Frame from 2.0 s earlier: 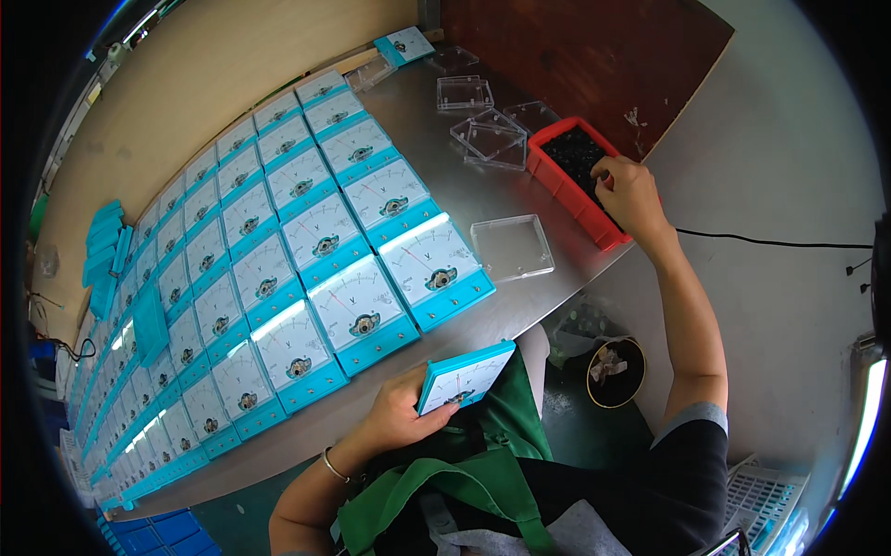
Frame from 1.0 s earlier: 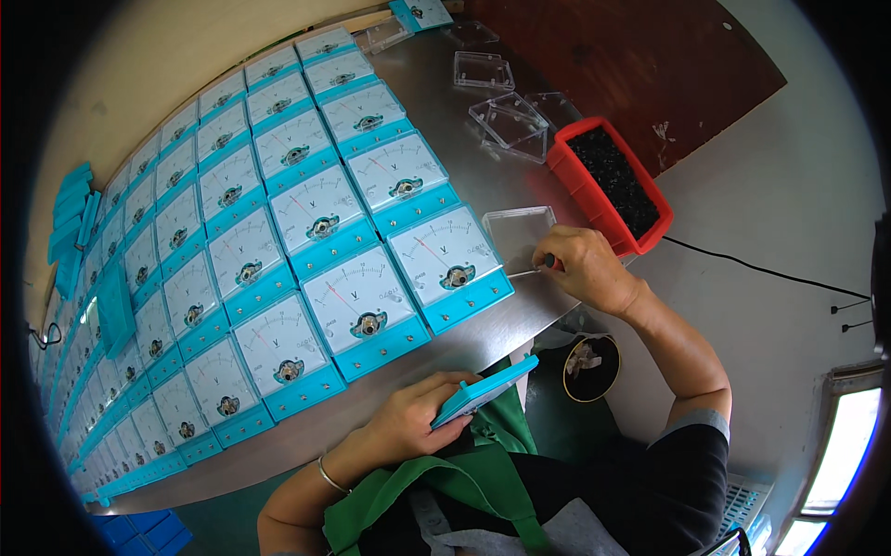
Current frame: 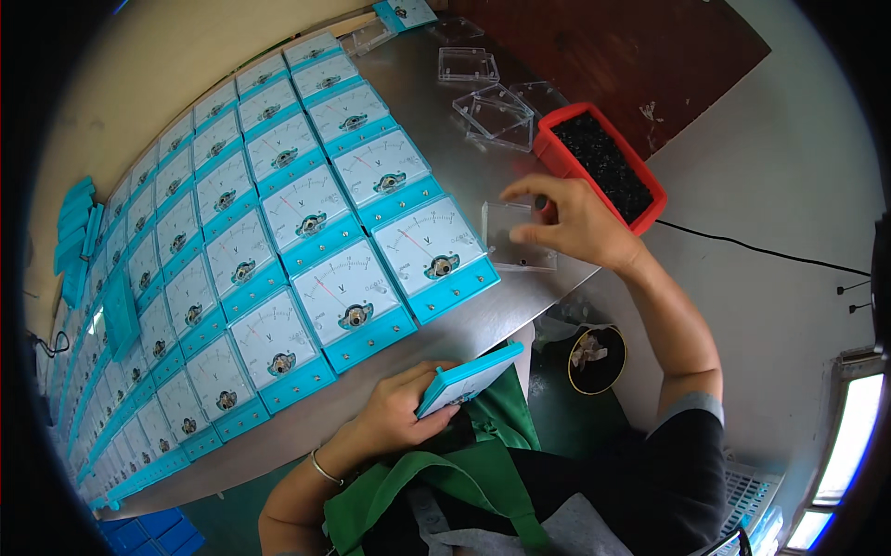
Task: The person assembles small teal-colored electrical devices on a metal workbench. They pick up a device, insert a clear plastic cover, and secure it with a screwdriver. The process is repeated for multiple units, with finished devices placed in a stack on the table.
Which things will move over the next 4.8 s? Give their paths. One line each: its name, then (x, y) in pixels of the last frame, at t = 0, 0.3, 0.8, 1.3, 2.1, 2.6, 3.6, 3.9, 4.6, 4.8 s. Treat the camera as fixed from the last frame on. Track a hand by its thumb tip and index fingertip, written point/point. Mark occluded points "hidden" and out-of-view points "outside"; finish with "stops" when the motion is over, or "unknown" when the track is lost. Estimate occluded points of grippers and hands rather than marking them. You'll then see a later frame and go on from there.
teal voltmeter panel with white dial: (469, 381) (460, 377) (465, 384) (471, 392) (398, 359) (404, 353) (417, 392) (401, 398) (307, 396) (209, 362)
clear plastic cover: (519, 236) (519, 236) (519, 236) (519, 236) (450, 282) (395, 338) (416, 378) (398, 385) (299, 385) (200, 358)
red-handled screwdriver: (548, 213) (571, 230) (575, 245) (578, 231) (546, 305) (470, 339) hidden hidden hidden (291, 370)
left hand: (452, 412)/(458, 378) (446, 409)/(450, 373) (447, 416)/(454, 383) (453, 417)/(460, 391) (387, 383)/(397, 345) (328, 349)/(393, 334) (397, 442)/(409, 383) (377, 453)/(391, 390) (306, 449)/(301, 381) (232, 424)/(164, 361)
right hand: (526, 233)/(527, 213) (563, 193)/(549, 186) (556, 233)/(547, 229) (559, 227)/(548, 224) (506, 337)/(496, 260) (437, 391)/(409, 319) (432, 414)/(420, 403) (418, 418)/(409, 408) (374, 409)/(356, 392) (263, 408)/(272, 378)

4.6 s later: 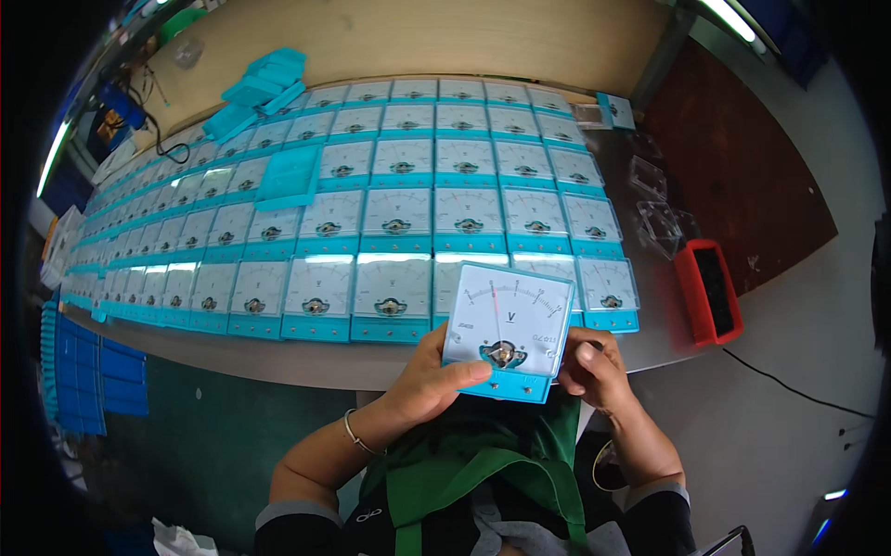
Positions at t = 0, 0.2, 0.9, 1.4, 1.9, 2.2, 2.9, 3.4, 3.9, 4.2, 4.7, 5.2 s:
teal voltmeter panel with white dial: (507, 332) (457, 259) (327, 326) (482, 357) (521, 352) (532, 341) (560, 329) (584, 342) (602, 345) (599, 345) (681, 260) (625, 235)
clear plastic cover: (510, 320) (456, 251) hidden hidden (485, 333) (509, 328) (537, 326) (573, 355) (595, 356) (592, 358) (683, 252) (622, 227)
teal plastic back case: (290, 177) (290, 177) (301, 177) (564, 333) (616, 317) (579, 335) (580, 321) (597, 324) (617, 324) (612, 325) (623, 281) (627, 258)
red-handled screwdriver: hidden (543, 299) (587, 315) (613, 325) (640, 335) (633, 342) (615, 357) (654, 382) (672, 362) (664, 360) hidden hidden
left hand: (491, 369)/(500, 322) (444, 315)/(378, 234) (282, 335)/(309, 253) (398, 380)/(493, 267) (522, 383)/(517, 266) (548, 365)/(524, 265) (587, 377)/(541, 255) (568, 360)/(550, 285) (580, 361)/(580, 298) (572, 361)/(570, 302) (584, 371)/(583, 294) (563, 388)/(573, 376)
right hand: (558, 362)/(539, 349) (481, 318)/(503, 301) (327, 186)/(338, 178) (612, 259)/(576, 261) (621, 352)/(599, 275) (605, 364)/(569, 293) (573, 383)/(602, 299) (611, 383)/(644, 320) (634, 370)/(658, 310) (626, 363)/(646, 313) (696, 271)/(698, 257) (638, 224)/(636, 233)

